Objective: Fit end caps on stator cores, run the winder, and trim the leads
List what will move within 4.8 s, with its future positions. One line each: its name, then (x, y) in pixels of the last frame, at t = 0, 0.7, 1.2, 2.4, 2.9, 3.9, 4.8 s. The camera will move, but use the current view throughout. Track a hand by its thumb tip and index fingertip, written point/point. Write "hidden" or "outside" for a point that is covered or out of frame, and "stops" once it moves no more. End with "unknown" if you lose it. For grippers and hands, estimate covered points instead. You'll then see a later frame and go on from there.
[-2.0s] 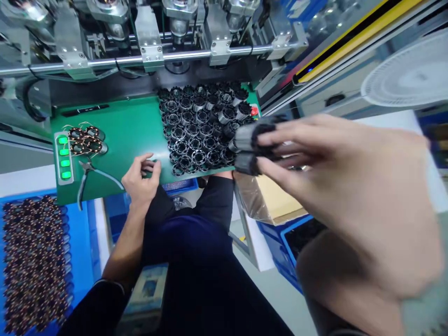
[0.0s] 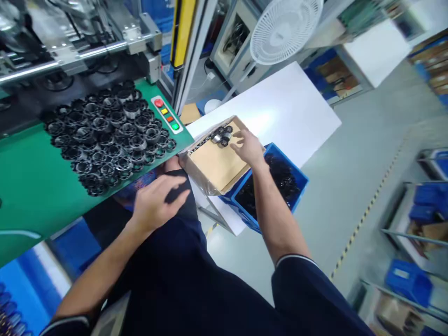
bunch of capped stator cores: (221, 137) (220, 140) (219, 142) (123, 160) (120, 149) hidden hidden
tan paper separator sheet: (218, 161) (218, 161) (218, 161) (218, 161) (218, 161) (222, 157) (266, 168)
left hand: (179, 187)/(181, 178) (219, 141)/(216, 140) (203, 181)/(202, 181) (115, 194)/(108, 192) (114, 195)/(108, 192) (105, 204)/(102, 213) (184, 208)/(179, 197)
right hand: (228, 142)/(231, 136) (224, 139)/(225, 140) (222, 144)/(215, 140) (126, 167)/(114, 160) (115, 151)/(116, 145) (247, 153)/(252, 148) (291, 136)/(298, 146)

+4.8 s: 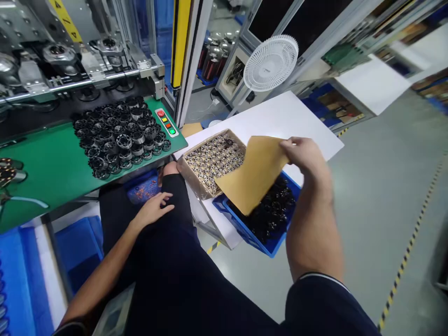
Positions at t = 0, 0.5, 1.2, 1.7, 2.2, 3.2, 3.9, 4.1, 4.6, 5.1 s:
tan paper separator sheet: (253, 174) (193, 235) (131, 191) hidden hidden hidden hidden hidden hidden hidden
black plastic end cap: hidden hidden hidden hidden (264, 206) (237, 161) (237, 163) (238, 164) hidden hidden
left hand: (175, 205)/(173, 196) (163, 213)/(160, 212) (133, 178)/(127, 178) (205, 177)/(203, 178) (212, 184)/(213, 187) (237, 153)/(240, 155) (237, 156)/(240, 156) (239, 157)/(242, 159) (230, 147)/(230, 156) (236, 152)/(234, 161)

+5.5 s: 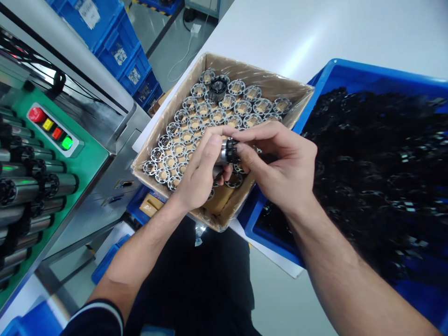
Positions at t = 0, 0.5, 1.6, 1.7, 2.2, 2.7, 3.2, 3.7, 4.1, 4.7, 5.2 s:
steel stator core: (222, 151) (218, 149) (194, 121) stops
steel stator core: (218, 172) hidden (216, 164) (216, 173) (212, 163) (211, 161) (212, 160) (214, 160) (202, 154) (207, 163) (225, 129)
black plastic end cap: hidden hidden (316, 195) (313, 186) (222, 157) (222, 160) (221, 161) (223, 162) hidden hidden hidden
black plastic end cap: hidden hidden hidden hidden hidden hidden hidden hidden (231, 153) (216, 164) (217, 131)
left hand: (221, 126)/(236, 142) (251, 144)/(239, 132) (217, 148)/(226, 158) (210, 140)/(232, 172) (203, 140)/(223, 151) (208, 142)/(222, 139) (208, 143)/(222, 138) (209, 142)/(228, 140) (190, 130)/(206, 125) (214, 143)/(222, 157) (252, 132)/(237, 124)
right hand: (230, 145)/(228, 139) (239, 140)/(232, 133) (301, 195)/(293, 177) (302, 186)/(295, 161) (211, 159)/(229, 148) (207, 174)/(223, 151) (213, 176)/(219, 156) (215, 178)/(223, 155) (219, 176)/(233, 142) (212, 181)/(217, 162) (281, 145)/(287, 126)

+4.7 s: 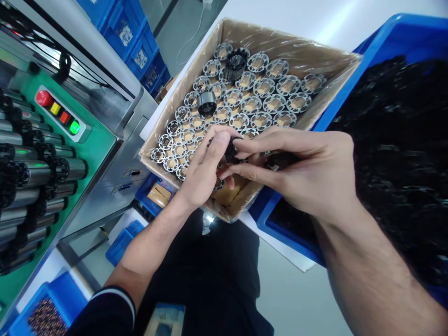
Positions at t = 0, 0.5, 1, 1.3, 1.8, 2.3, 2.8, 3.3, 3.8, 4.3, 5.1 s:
steel stator core: (220, 149) (244, 109) (255, 78) stops
steel stator core: hidden hidden hidden hidden (245, 132) (246, 159) (223, 154) (225, 154) (231, 159) (234, 162) (232, 157)
steel stator core: hidden hidden hidden hidden (247, 166) (230, 183) (219, 178) (223, 178) stops
black plastic end cap: (232, 149) (234, 111) hidden hidden hidden hidden hidden hidden hidden hidden hidden
black plastic end cap: hidden hidden hidden hidden hidden hidden (232, 155) (237, 158) (243, 161) (249, 166) hidden
handful of black end caps: hidden hidden hidden hidden (310, 188) (340, 171) (272, 165) (273, 167) (280, 167) (289, 171) (287, 166)
left hand: (230, 125)/(238, 143) (280, 110)/(259, 102) (243, 157)/(250, 143) (212, 176)/(218, 173) (248, 162)/(244, 150) (259, 147)/(243, 156) (213, 133)/(236, 145) (226, 144)/(240, 141) (230, 145)/(247, 147) (237, 161)/(255, 140) (225, 141)/(248, 143)
right hand: (226, 169)/(233, 147) (314, 128)/(325, 103) (269, 190)/(289, 168) (270, 192)/(285, 174) (287, 191)/(286, 173) (347, 156)/(326, 154) (220, 175)/(219, 144) (227, 176)/(226, 149) (229, 178)/(233, 144) (232, 186)/(238, 150) (232, 184)/(247, 145)

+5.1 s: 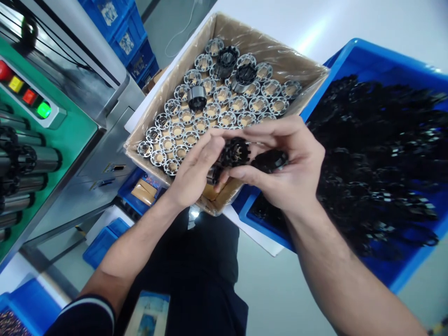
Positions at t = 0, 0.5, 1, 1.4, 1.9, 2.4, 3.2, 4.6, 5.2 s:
steel stator core: (220, 152) (218, 152) (220, 139) (276, 71) (274, 80) stops
steel stator core: (213, 175) (211, 176) (218, 162) (225, 151) (232, 137) (226, 149) (228, 151) (222, 158) (233, 148)
black plastic end cap: (237, 152) (229, 154) (210, 138) hidden hidden hidden hidden hidden hidden
handful of black end caps: (270, 161) (265, 163) (313, 137) (351, 117) (295, 126) (247, 144) (240, 149) (264, 139) (246, 149)
left hand: (215, 135)/(235, 139) (215, 134)/(235, 135) (250, 141)/(235, 123) (283, 94)/(290, 70) (235, 94)/(251, 133) (228, 125)/(243, 132) (235, 126)/(246, 140) (260, 140)/(246, 140) (233, 123)/(240, 138)
right hand: (220, 177)/(236, 140) (220, 177)/(227, 141) unknown

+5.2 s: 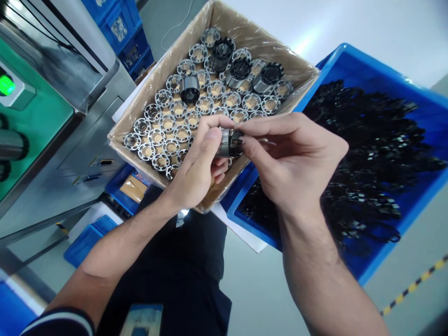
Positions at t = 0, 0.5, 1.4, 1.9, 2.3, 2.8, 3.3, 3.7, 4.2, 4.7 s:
steel stator core: (224, 143) (213, 139) (244, 42) stops
pair of steel stator cores: hidden hidden hidden (182, 156) (207, 132) (212, 154) (212, 149) (211, 151) (223, 154) (207, 147)
handful of black end caps: hidden hidden hidden (275, 148) (309, 144) (289, 139) (230, 142) (229, 146) (249, 151) (268, 154)
left hand: (224, 114)/(231, 132) (243, 131)/(235, 127) (191, 152)/(194, 150) (175, 164)/(181, 163) (209, 145)/(207, 124) (220, 111)/(225, 140) (217, 122)/(227, 128) (222, 126)/(233, 131) (234, 146)/(249, 123) (241, 130)/(220, 147)
right hand: (233, 134)/(240, 132) (237, 134)/(222, 141) (248, 157)/(272, 127) (260, 155)/(267, 139) (306, 133)/(318, 133) (257, 149)/(292, 133) (218, 152)/(245, 161) (219, 155)/(246, 166) (221, 166)/(250, 156) (293, 115)/(253, 140)

